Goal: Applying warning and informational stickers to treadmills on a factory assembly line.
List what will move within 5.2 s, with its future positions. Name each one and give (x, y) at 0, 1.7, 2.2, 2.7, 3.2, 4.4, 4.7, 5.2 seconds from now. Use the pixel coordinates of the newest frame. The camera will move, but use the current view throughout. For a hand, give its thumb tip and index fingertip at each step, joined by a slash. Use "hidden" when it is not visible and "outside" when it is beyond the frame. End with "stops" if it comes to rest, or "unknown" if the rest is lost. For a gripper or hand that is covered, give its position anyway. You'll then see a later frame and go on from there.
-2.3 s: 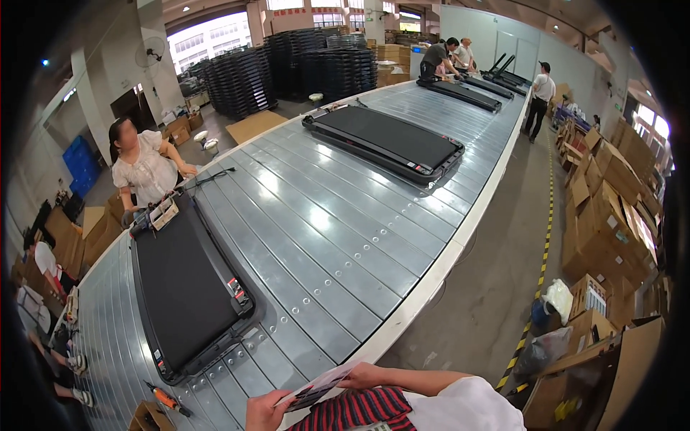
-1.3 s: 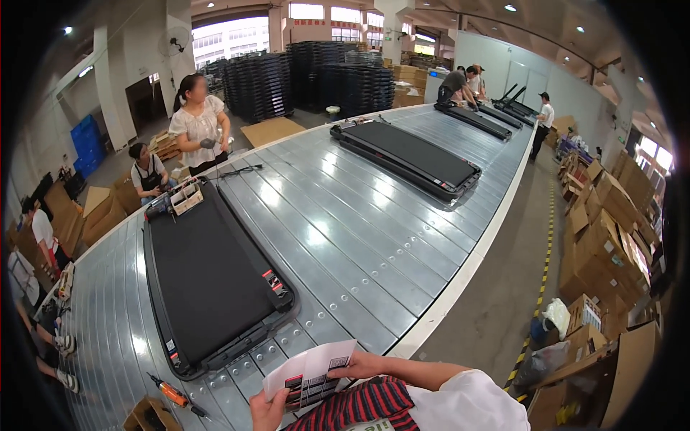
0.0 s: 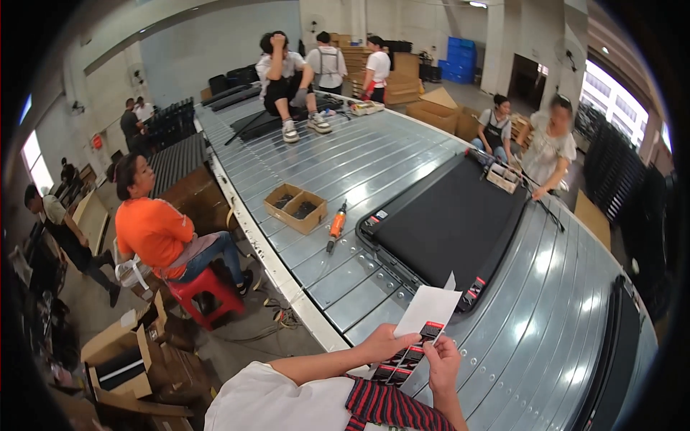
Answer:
bunch of white sticker sheets: (418, 334) (405, 351) (384, 377) (426, 396) (428, 415) outside outside outside
small red and black warning sticker: (430, 332) (412, 354) (395, 387) hidden hidden hidden outside (398, 407)
left hand: (417, 338)/(414, 340) (398, 355)/(397, 354) (392, 382)/(395, 378) (441, 406)/(443, 400) (444, 428)/(436, 418) (391, 430)/(383, 418) outside/(334, 428) outside
right hand: (429, 345)/(432, 338) (410, 369)/(415, 360) (394, 390)/(400, 382) (451, 403)/(447, 401) (450, 411)/(447, 412) outside outside (413, 419)/(409, 405)

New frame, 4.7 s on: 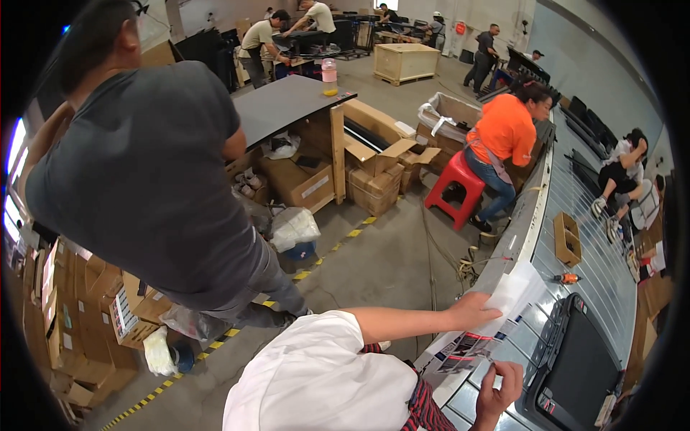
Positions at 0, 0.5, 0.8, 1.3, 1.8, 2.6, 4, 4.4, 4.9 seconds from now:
bunch of white sticker sheets: (480, 332) (448, 317) (468, 325) (453, 353) (444, 359) (431, 368) (418, 381) (439, 398) outside
small red and black warning sticker: (491, 364) (485, 366) (446, 365) hidden hidden hidden (453, 408) outside outside
left hand: (499, 318)/(494, 312) (456, 317)/(454, 307) (452, 329)/(458, 323) (440, 350)/(449, 350) (434, 356)/(436, 355) (430, 370)/(430, 370) (407, 429)/(416, 424) outside outside
right hand: (493, 369)/(495, 366) (472, 383)/(486, 375) (435, 381)/(447, 369) (424, 381)/(429, 373) (419, 379)/(425, 372) (418, 378)/(424, 372) (443, 418)/(447, 414) outside outside

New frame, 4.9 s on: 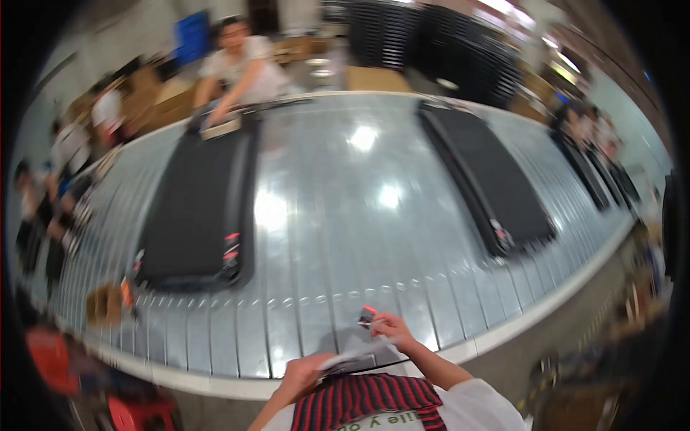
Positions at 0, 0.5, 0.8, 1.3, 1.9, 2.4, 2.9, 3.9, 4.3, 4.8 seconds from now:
bunch of white sticker sheets: (354, 358) (298, 323) (299, 322) (289, 315) (408, 311) (436, 299) (519, 264) (586, 238) (608, 241) (623, 256)
small red and black warning sticker: (368, 317) (389, 341) (384, 338) (398, 347) (507, 347) (549, 338) (573, 291) (613, 260) (619, 264) (629, 273)
left hand: (325, 367)/(328, 357) (278, 316)/(279, 311) (276, 312)/(278, 311) (271, 309)/(271, 311) (395, 308)/(390, 309) (426, 293)/(413, 292) (516, 266)/(507, 259) (588, 230)/(582, 232) (609, 233)/(605, 234) (625, 248)/(622, 249)
right hand: (376, 325)/(372, 321) (390, 351)/(390, 348) (385, 351)/(386, 345) (398, 361)/(400, 353) (506, 360)/(507, 353) (547, 347)/(548, 342) (574, 299)/(573, 295) (613, 266)/(613, 264) (619, 269)/(619, 268) (628, 276)/(628, 276)

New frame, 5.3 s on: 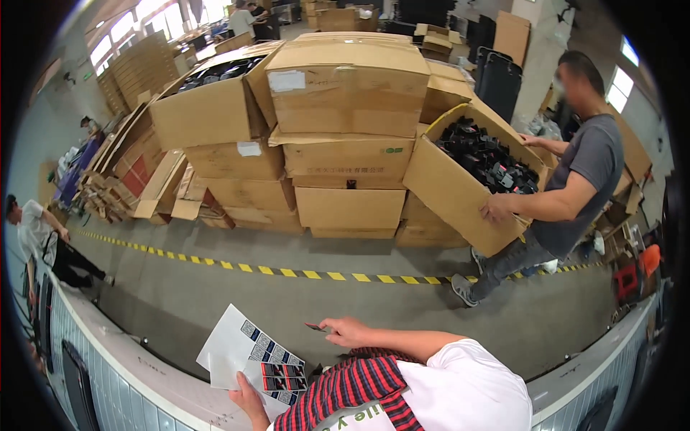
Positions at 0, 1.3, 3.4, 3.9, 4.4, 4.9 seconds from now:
bunch of white sticker sheets: (250, 361) (323, 362) outside (448, 424) outside outside
small red and black warning sticker: (314, 326) (363, 371) outside outside outside outside
left hand: (242, 373)/(243, 372) (324, 349)/(331, 353) unknown
right hand: (328, 337)/(322, 326) (325, 381)/(356, 379) outside outside outside outside

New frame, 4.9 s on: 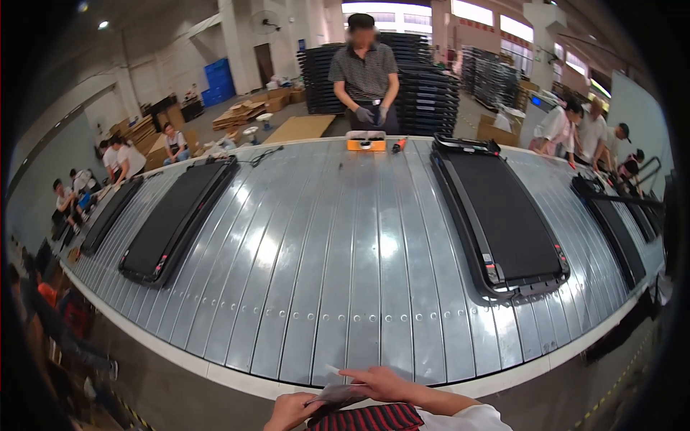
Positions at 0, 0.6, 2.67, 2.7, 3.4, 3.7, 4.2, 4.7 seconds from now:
bunch of white sticker sheets: (339, 397) (268, 365) (249, 369) (248, 369) (246, 373) (242, 370) (233, 367) (223, 365)
small red and black warning sticker: (332, 371) (280, 344) (266, 352) (266, 351) (253, 354) (248, 353) (237, 353) (227, 352)
left hand: (324, 404)/(317, 401) (258, 358)/(257, 347) (123, 376)/(133, 369) (123, 375)/(133, 368) (134, 379)/(139, 370) (132, 375)/(136, 365) (125, 365)/(128, 356) (122, 366)/(122, 355)
right hand: (351, 390)/(339, 372) (287, 370)/(284, 348) (280, 379)/(268, 357) (280, 379)/(267, 356) (267, 385)/(252, 359) (261, 383)/(248, 358) (252, 382)/(237, 355) (241, 380)/(227, 355)

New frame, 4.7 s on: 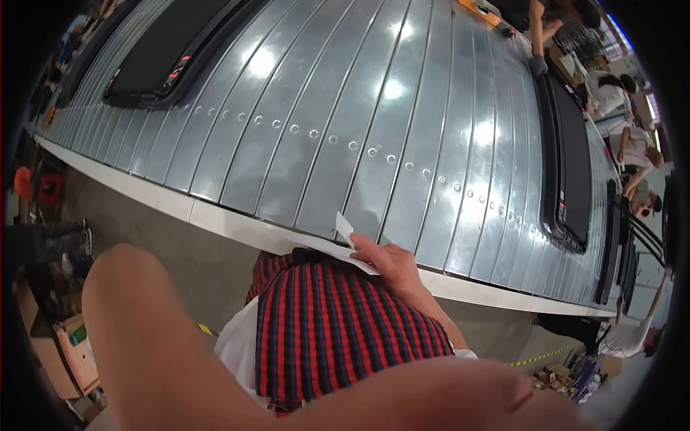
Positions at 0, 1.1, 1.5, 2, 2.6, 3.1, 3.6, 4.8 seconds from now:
bunch of white sticker sheets: (334, 251) (312, 234) (290, 237) (252, 157) (236, 177) (227, 167) (222, 165) (189, 183)
small red and black warning sticker: (344, 226) (315, 193) (282, 201) (375, 156) (345, 210) (345, 209) (330, 209) (290, 212)
left hand: outside (292, 239)/(297, 226) (272, 240)/(283, 228) (228, 168)/(230, 162) (219, 181)/(217, 178) (211, 169)/(211, 172) (206, 166)/(211, 168) (173, 187)/(178, 184)
right hand: (363, 273)/(354, 238) (345, 237)/(326, 207) (313, 237)/(297, 209) (373, 177)/(371, 173) (352, 209)/(352, 217) (351, 209)/(351, 216) (337, 207)/(337, 215) (296, 208)/(301, 221)

